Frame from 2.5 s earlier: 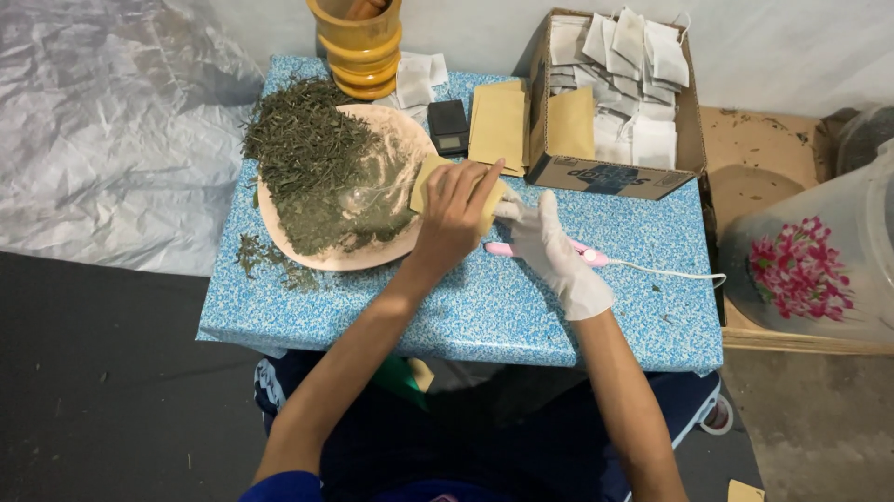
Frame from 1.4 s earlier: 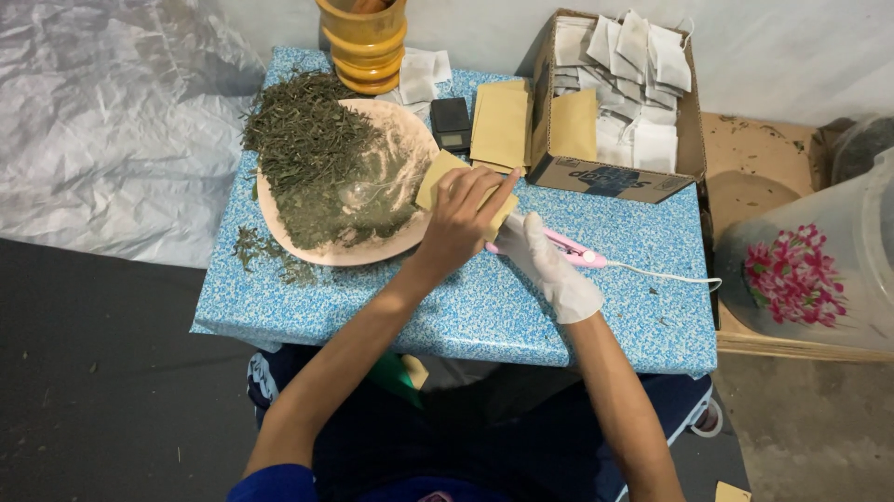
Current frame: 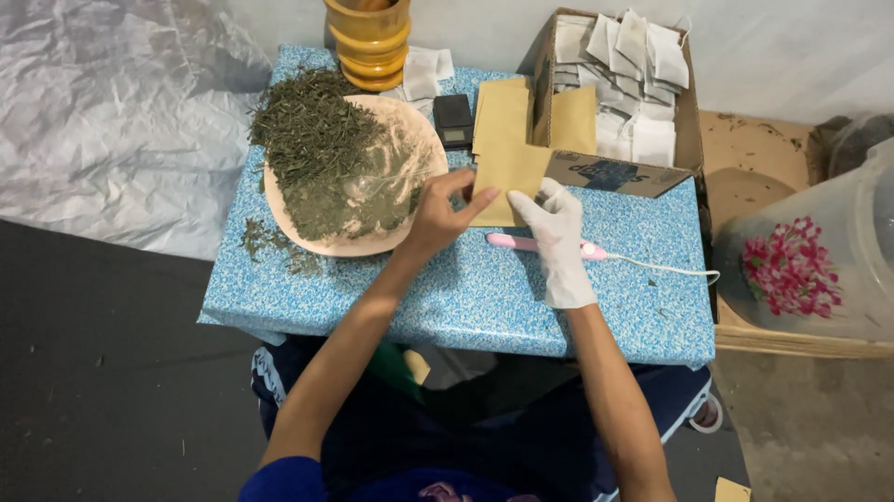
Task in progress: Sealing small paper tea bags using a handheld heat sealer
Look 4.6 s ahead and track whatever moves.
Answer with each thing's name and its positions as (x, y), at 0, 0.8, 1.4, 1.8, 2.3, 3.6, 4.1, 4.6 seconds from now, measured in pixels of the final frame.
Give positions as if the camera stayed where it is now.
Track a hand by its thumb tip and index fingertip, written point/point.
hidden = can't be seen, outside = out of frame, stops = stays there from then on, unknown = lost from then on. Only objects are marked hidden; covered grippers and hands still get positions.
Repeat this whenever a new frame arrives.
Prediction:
brown paper pouch: (507, 184) (490, 188) (487, 188) (483, 193) (492, 198) (492, 223) stops
pink handheld heat sealer: (545, 245) (541, 240) (567, 186) (519, 178) (525, 176) (525, 200) stops
left hand: (500, 192)/(483, 197) (476, 170)/(473, 179) (473, 171)/(475, 176) (477, 174)/(481, 178) (481, 176)/(491, 167) (513, 211)/(495, 205) stops
right hand: (506, 196)/(514, 185) (499, 254)/(536, 211) (531, 194)/(564, 161) (484, 191)/(516, 151) (496, 193)/(522, 166) (533, 180)/(535, 192) (526, 184)/(533, 199) (528, 181)/(532, 200)

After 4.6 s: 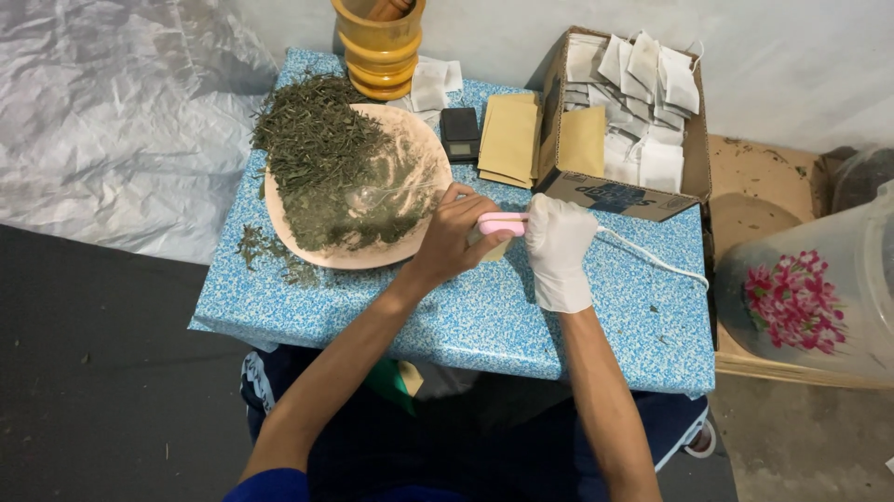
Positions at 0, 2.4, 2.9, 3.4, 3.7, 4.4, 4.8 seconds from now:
pink handheld heat sealer: (528, 224) (537, 214) (540, 210) (536, 213) (538, 210) (541, 204) (543, 205)
right hand: (533, 203)/(536, 222) (533, 195)/(542, 211) (535, 192)/(545, 209) (537, 197)/(544, 208) (540, 194)/(545, 204) stops

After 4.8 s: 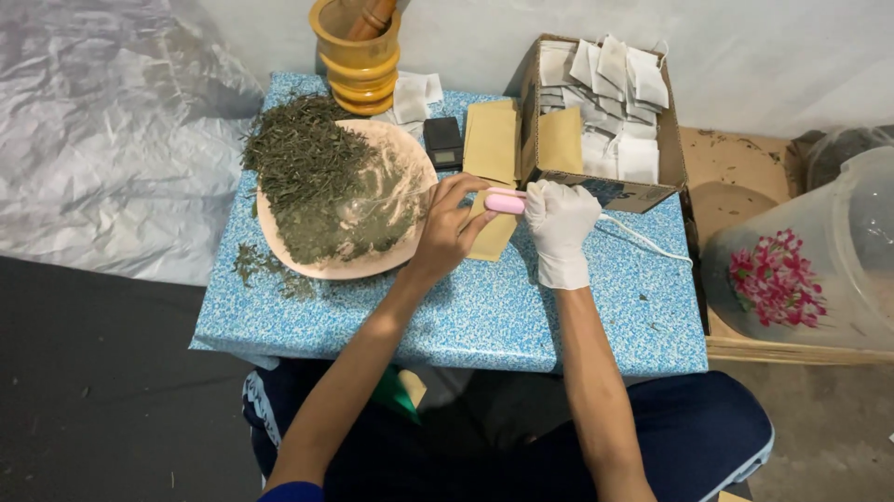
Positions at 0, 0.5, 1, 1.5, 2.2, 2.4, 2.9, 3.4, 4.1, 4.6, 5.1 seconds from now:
brown paper pouch: (490, 229) (489, 226) (481, 211) (484, 216) (475, 217) (478, 217) (468, 220) (476, 216) (482, 224) (483, 234) (483, 234)
pink handheld heat sealer: (532, 205) (537, 205) (534, 199) (534, 201) (575, 196) (580, 195) (563, 189) (563, 186) (519, 189) (513, 201) (514, 204)
left hand: (497, 213)/(482, 224) (495, 211)/(485, 222) (484, 201)/(480, 205) (485, 203)/(475, 212) (475, 203)/(466, 217) (475, 204)/(464, 221) (462, 205)/(459, 225) (476, 203)/(466, 219) (486, 214)/(485, 215) (483, 218)/(489, 209) (483, 218)/(493, 210)
right hand: (528, 188)/(539, 202) (534, 184)/(545, 202) (531, 180)/(539, 202) (527, 176)/(535, 196) (578, 181)/(580, 197) (591, 181)/(588, 192) (573, 176)/(575, 190) (586, 172)/(577, 184) (521, 173)/(532, 183) (505, 192)/(525, 201) (503, 198)/(525, 203)

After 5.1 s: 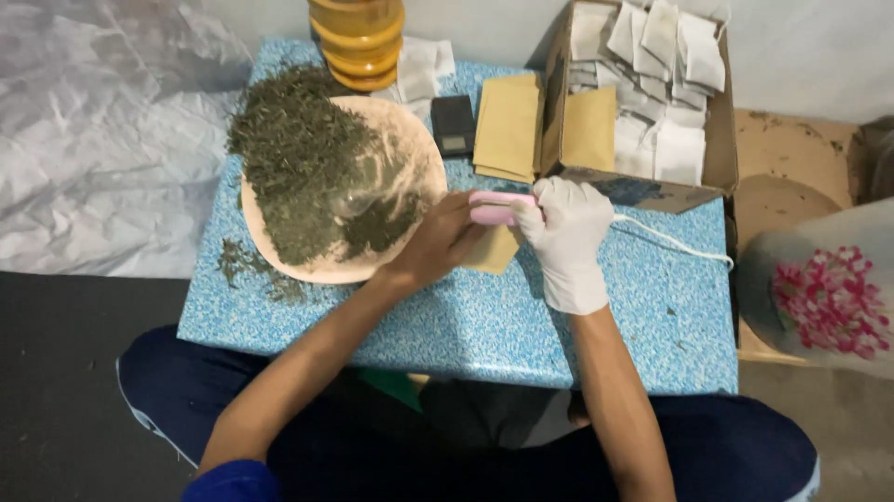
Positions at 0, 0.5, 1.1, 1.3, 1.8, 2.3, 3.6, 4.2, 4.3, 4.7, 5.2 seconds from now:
brown paper pouch: (490, 244) (483, 250) (485, 244) (483, 242) (487, 242) (481, 246) (494, 239) (487, 232) stops
pink handheld heat sealer: (528, 211) (519, 219) (525, 221) (524, 217) (529, 216) (522, 218) (551, 214) (559, 209) (561, 208) (574, 206) (580, 206)
left hand: (490, 226)/(503, 215) (497, 239)/(492, 216) (497, 233)/(486, 230) (498, 232)/(483, 227) (504, 231)/(492, 223) (497, 240)/(487, 222) (499, 217)/(480, 228) (490, 213)/(474, 226) (488, 212)/(473, 226) (482, 209)/(467, 222) (478, 207)/(464, 218)
right hand: (515, 205)/(541, 207) (521, 209)/(531, 209) (521, 215)/(534, 212) (523, 211)/(533, 211) (529, 212)/(531, 208) (533, 206)/(536, 210) (572, 196)/(558, 204) (580, 191)/(567, 199) (584, 190)/(570, 197) (593, 187)/(579, 195) (599, 185)/(585, 195)

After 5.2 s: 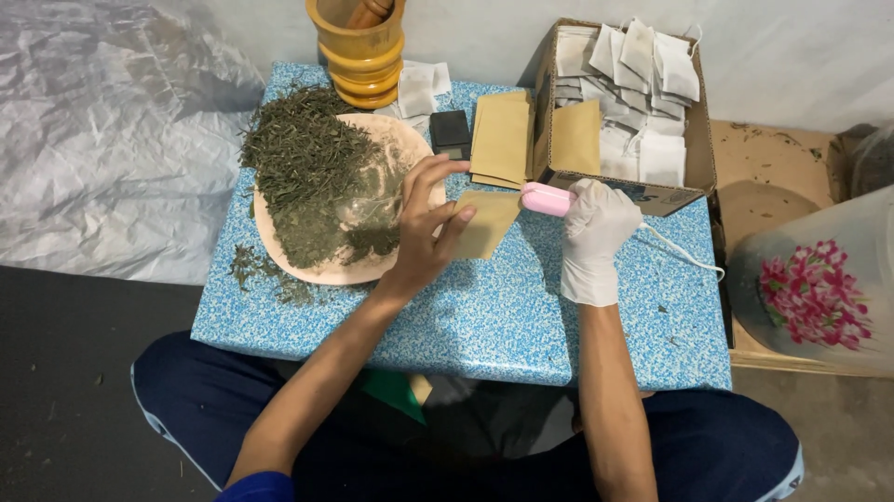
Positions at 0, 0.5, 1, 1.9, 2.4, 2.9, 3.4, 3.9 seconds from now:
brown paper pouch: (483, 224) (472, 212) (474, 211) (481, 216) (501, 194) (485, 213) (487, 224) (481, 223)
pink handheld heat sealer: (570, 208) (589, 201) (577, 192) (557, 191) (551, 200) (538, 205) (530, 208) (526, 208)
left hand: (473, 205)/(461, 217) (451, 198)/(463, 211) (452, 197)/(461, 209) (465, 205)/(463, 217) (488, 186)/(490, 194) (481, 200)/(478, 206) (482, 205)/(484, 213) (466, 208)/(483, 211)
right hand: (587, 187)/(575, 198) (554, 213)/(590, 189) (517, 217)/(589, 155) (508, 208)/(557, 173) (510, 212)/(547, 196) (493, 214)/(533, 191) (485, 220)/(524, 195) (483, 219)/(519, 198)

